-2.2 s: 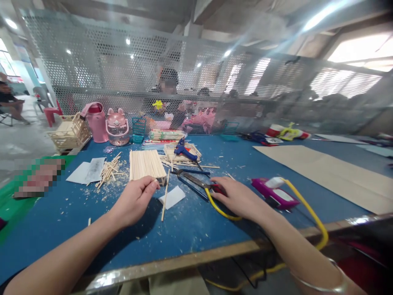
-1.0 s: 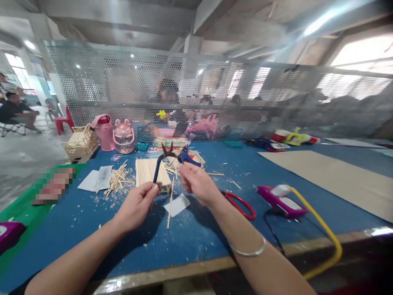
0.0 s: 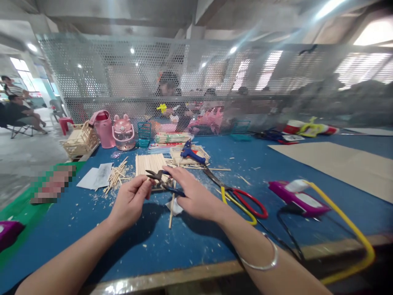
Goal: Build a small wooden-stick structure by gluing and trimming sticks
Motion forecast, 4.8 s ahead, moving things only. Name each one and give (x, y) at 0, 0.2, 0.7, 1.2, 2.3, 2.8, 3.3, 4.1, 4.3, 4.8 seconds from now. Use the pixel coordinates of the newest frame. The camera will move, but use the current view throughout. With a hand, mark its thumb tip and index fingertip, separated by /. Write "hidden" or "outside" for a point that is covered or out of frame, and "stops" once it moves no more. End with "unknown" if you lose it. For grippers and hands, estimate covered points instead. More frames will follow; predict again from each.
scissors with red and yellow handles: (230, 195) (230, 195) (230, 195) (230, 195) (230, 195) (224, 197) (235, 187) (169, 203) (171, 206) (173, 207)
blue-handled cutting pliers: (165, 182) (162, 184) (162, 187) (163, 190) (194, 190) (199, 191) stops
short wooden stick: (149, 179) (149, 182) (149, 186) (150, 190) (155, 184) (161, 191) (162, 190) (150, 188) stops
left hand: (150, 181)/(154, 189) (151, 182)/(152, 195) (152, 186)/(152, 198) (154, 190)/(153, 202) (156, 186)/(162, 190) (162, 192)/(167, 199) (161, 191)/(167, 197) (152, 188)/(153, 201) (153, 189)/(153, 203) (155, 190)/(155, 205)
right hand: (180, 197)/(161, 169) (180, 199)/(160, 169) (179, 199)/(160, 170) (177, 200)/(160, 177) (193, 198)/(200, 188) (230, 198)/(233, 194) (238, 192)/(228, 172) (160, 217)/(161, 188) (160, 221)/(160, 190) (165, 216)/(162, 192)

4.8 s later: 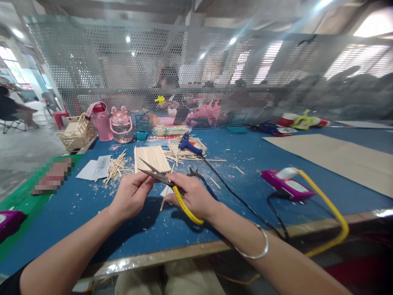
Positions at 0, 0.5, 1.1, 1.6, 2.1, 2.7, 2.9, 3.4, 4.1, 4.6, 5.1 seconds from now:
scissors with red and yellow handles: (174, 185) (175, 187) (179, 179) (174, 185) (174, 186) (175, 187) (180, 180) (173, 184) (176, 182) (173, 183) (174, 185)
short wooden stick: (151, 178) (154, 183) (157, 175) (155, 178) (155, 179) (158, 178) (158, 174) (157, 178) (158, 172) (155, 180) (152, 183)
left hand: (155, 178)/(155, 192) (157, 181)/(163, 190) (159, 177)/(162, 184) (156, 179)/(160, 182) (158, 180)/(161, 184) (158, 178)/(161, 183) (158, 176)/(160, 181) (162, 175)/(163, 187) (159, 174)/(162, 179) (155, 179)/(160, 178) (151, 181)/(160, 180)
right hand: (164, 201)/(162, 180) (162, 202)/(162, 179) (166, 185)/(167, 177) (160, 204)/(162, 178) (161, 209)/(161, 179) (162, 196)/(165, 189) (164, 191)/(165, 181) (159, 205)/(162, 179) (160, 199)/(162, 179) (158, 213)/(161, 175) (158, 216)/(161, 175)

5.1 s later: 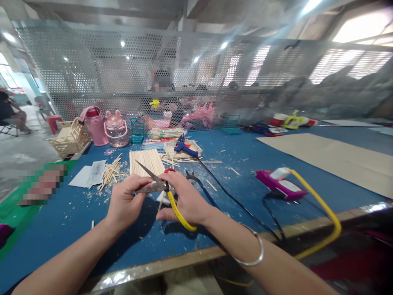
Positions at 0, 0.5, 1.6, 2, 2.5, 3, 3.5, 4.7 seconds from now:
scissors with red and yellow handles: (168, 190) (176, 181) (221, 179) stops
short wooden stick: (147, 188) (153, 179) (161, 178) (184, 171) (177, 179) (186, 180) (186, 182) (184, 169)
left hand: (145, 186)/(154, 185) (151, 182)/(156, 181) (156, 190)/(159, 175) (172, 211)/(172, 207) (173, 210)/(169, 213) (172, 211)/(170, 210) stops
right hand: (154, 222)/(156, 180) (164, 192)/(169, 175) (170, 183)/(168, 186) (171, 181)/(172, 187) (171, 188)/(172, 192) (172, 187)/(170, 194) (178, 190)/(174, 192) (175, 178)/(178, 183)

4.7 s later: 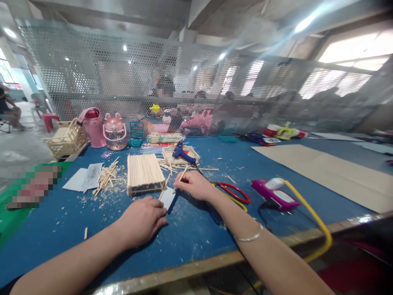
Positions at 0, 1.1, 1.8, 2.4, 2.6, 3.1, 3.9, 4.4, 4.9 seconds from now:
short wooden stick: (182, 175) (178, 177) (178, 180) (177, 180) (182, 174) (183, 170) (158, 161) (153, 168) (153, 167)
left hand: (168, 218)/(166, 217) (167, 221)/(167, 218) (167, 221)/(166, 220) (166, 225)/(168, 217) (165, 225)/(169, 217) (167, 224)/(169, 217) (140, 189)/(139, 180) (139, 182)/(139, 183) (140, 186)/(139, 182)
right hand: (173, 184)/(175, 189) (169, 184)/(172, 190) (173, 191)/(172, 194) (173, 189)/(170, 192) (173, 186)/(174, 190) (176, 178)/(179, 184) (164, 164)/(160, 168) (161, 170)/(160, 174) (163, 169)/(160, 172)

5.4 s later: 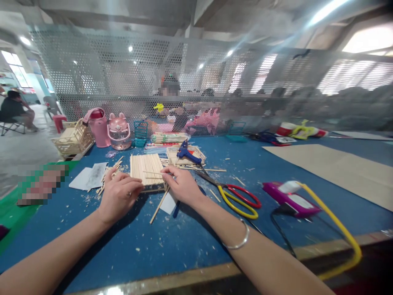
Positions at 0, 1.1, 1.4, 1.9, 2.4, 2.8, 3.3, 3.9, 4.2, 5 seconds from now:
short wooden stick: (154, 173) (145, 185) (146, 184) (151, 182) (152, 183) (156, 182) (156, 183) (155, 183) (153, 181) (148, 183)
left hand: (140, 187)/(143, 188) (137, 187)/(138, 186) (137, 185)/(139, 186) (137, 184)/(138, 185) (137, 185)/(137, 185) (144, 185)/(145, 186) (144, 185)/(144, 186) (144, 184)/(145, 184) (143, 185)/(144, 181) (134, 183)/(134, 185)
right hand: (163, 174)/(160, 176) (154, 182)/(150, 183) (154, 182)/(150, 183) (175, 174)/(164, 169) (167, 181)/(163, 181) (172, 174)/(166, 173) (176, 188)/(172, 193) (173, 181)/(166, 180) (166, 181)/(162, 183) (166, 180)/(160, 183)

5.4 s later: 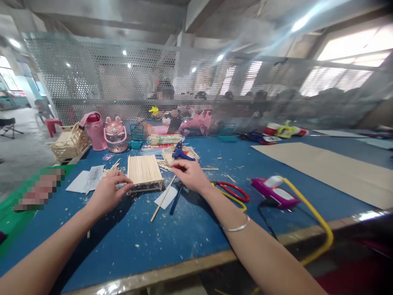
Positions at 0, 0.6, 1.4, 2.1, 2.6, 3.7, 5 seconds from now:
scissors with red and yellow handles: (221, 188) (221, 188) (221, 188) (214, 188) (226, 195) (158, 189) (159, 188)
short wooden stick: (147, 182) (147, 181) (149, 182) (146, 180) (148, 181) (140, 180) (138, 179)
left hand: (133, 183)/(132, 186) (132, 183)/(132, 184) (149, 184)/(151, 192) (146, 182)/(148, 188) (149, 183)/(151, 191) (141, 180)/(145, 188) (141, 178)/(142, 187)
right hand: (173, 169)/(168, 169) (163, 179)/(162, 180) (199, 172)/(203, 175) (218, 188)/(219, 187) (232, 203)/(221, 187) (147, 211)/(149, 179) (147, 211)/(151, 181)

